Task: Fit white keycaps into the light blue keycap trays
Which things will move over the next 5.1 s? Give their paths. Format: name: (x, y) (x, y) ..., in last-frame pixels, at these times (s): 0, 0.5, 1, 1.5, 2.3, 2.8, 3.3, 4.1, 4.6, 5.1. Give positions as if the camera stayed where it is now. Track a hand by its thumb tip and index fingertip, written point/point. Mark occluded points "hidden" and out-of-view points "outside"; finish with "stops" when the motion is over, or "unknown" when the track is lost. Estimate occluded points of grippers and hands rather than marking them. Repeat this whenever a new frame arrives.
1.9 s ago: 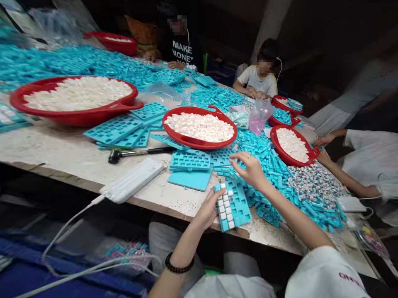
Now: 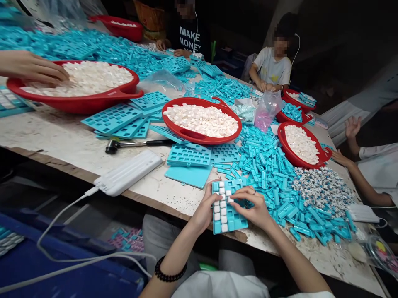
left hand: (223, 196)/(221, 181) (230, 197)/(224, 181) (232, 204)/(223, 182) (236, 205)/(229, 181) (237, 202)/(229, 180) (236, 198)/(228, 180) (237, 196)/(226, 180) (238, 198)/(228, 179) stops
right hand: (232, 202)/(229, 198) (231, 204)/(227, 200) (227, 210)/(244, 173) (234, 204)/(236, 186) (233, 201)/(237, 186) (232, 198)/(237, 183) (283, 174)/(282, 167) (311, 173)/(310, 173) unknown

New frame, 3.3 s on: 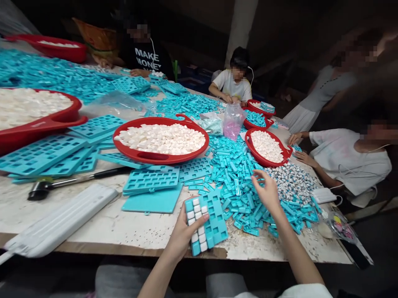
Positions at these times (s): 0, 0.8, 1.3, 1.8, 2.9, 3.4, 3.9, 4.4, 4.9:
light blue keycap tray: (206, 222) (207, 222) (208, 223) (207, 226) (208, 219) (207, 216) (205, 222) (198, 229) (202, 222)
small key switch: hidden (279, 170) hidden hidden (234, 196) (207, 218) (207, 223) hidden hidden
right hand: (252, 178)/(251, 172) (278, 171)/(278, 171) unknown

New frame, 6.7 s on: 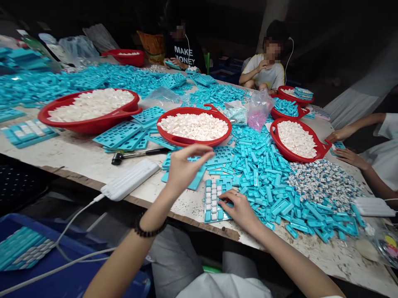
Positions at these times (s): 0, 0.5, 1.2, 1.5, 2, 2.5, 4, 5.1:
light blue keycap tray: (218, 200) (218, 200) (218, 200) (218, 200) (218, 200) (218, 200) (210, 207) (215, 203)
white keycap: (213, 153) (222, 194) (220, 197) (221, 199) (220, 198) hidden hidden hidden
small key switch: hidden hidden hidden hidden hidden hidden (304, 172) (212, 200)
left hand: (213, 153)/(211, 151) (220, 195)/(222, 190) (215, 208)/(222, 199) (215, 210)/(223, 197) (221, 220)/(224, 198) (216, 216)/(223, 198) (200, 212)/(215, 198) (207, 188)/(215, 182)
right hand: (219, 202)/(218, 200) (223, 199)/(222, 191) (222, 201)/(217, 197) (222, 201)/(217, 198) (227, 207)/(217, 199) (232, 206)/(220, 197) (301, 171)/(302, 166) (216, 204)/(208, 203)

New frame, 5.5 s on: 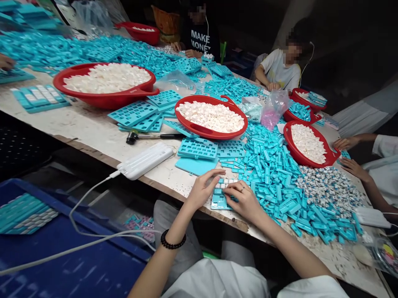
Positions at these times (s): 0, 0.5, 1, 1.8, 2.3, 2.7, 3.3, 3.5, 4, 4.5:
white keycap: hidden hidden hidden hidden hidden (202, 123) (226, 179) (229, 189) (225, 191) (225, 191)
left hand: (221, 176)/(226, 173) (221, 177)/(226, 175) (223, 179)/(228, 177) (224, 180)/(228, 177) (202, 133)/(205, 130) (204, 115)/(200, 109) (227, 183)/(227, 181) (226, 190)/(230, 188) (221, 194)/(226, 190) (221, 194)/(226, 191)
right hand: (227, 194)/(222, 193) (227, 193)/(224, 193) (227, 192)/(224, 193) (226, 191)/(224, 194) (226, 193)/(223, 192) (225, 195)/(223, 188) (234, 186)/(232, 180) (231, 189)/(227, 187) (226, 193)/(223, 189) (226, 192)/(223, 190)

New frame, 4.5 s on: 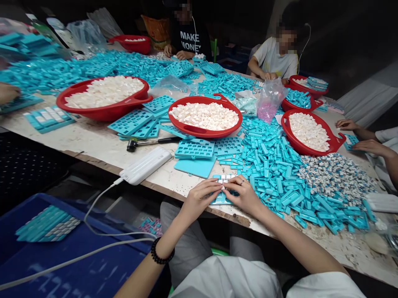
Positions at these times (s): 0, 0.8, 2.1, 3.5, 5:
small key switch: hidden hidden (333, 154) (251, 188) (246, 188)
left hand: (219, 192)/(223, 188) (219, 196)/(226, 188) (224, 184)/(229, 174) stops
right hand: (224, 189)/(220, 187) (226, 193)/(218, 187) (335, 153)/(335, 151) (254, 190)/(249, 188) (247, 190)/(242, 188)

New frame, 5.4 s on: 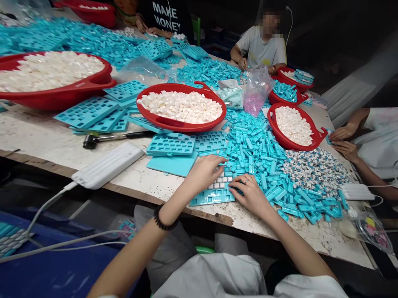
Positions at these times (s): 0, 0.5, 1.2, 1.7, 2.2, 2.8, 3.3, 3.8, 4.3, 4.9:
light blue keycap: hidden (229, 167) (231, 168) (231, 185) (234, 186) (231, 187) (231, 187) hidden hidden hidden
left hand: (224, 167)/(228, 164) (226, 170)/(228, 172) (229, 167)/(233, 169) (233, 179)/(238, 177) (235, 187)/(237, 176) (223, 192)/(231, 185) (221, 206)/(234, 192) (221, 209)/(234, 193) (226, 202)/(235, 188) (204, 189)/(211, 176)
right hand: (230, 189)/(226, 187) (231, 190)/(227, 187) (231, 189)/(229, 188) (234, 189)/(232, 181) (233, 192)/(230, 180) (233, 193)/(230, 182) (231, 192)/(227, 185) (231, 193)/(226, 185) (284, 159)/(279, 155) (288, 162)/(288, 164)

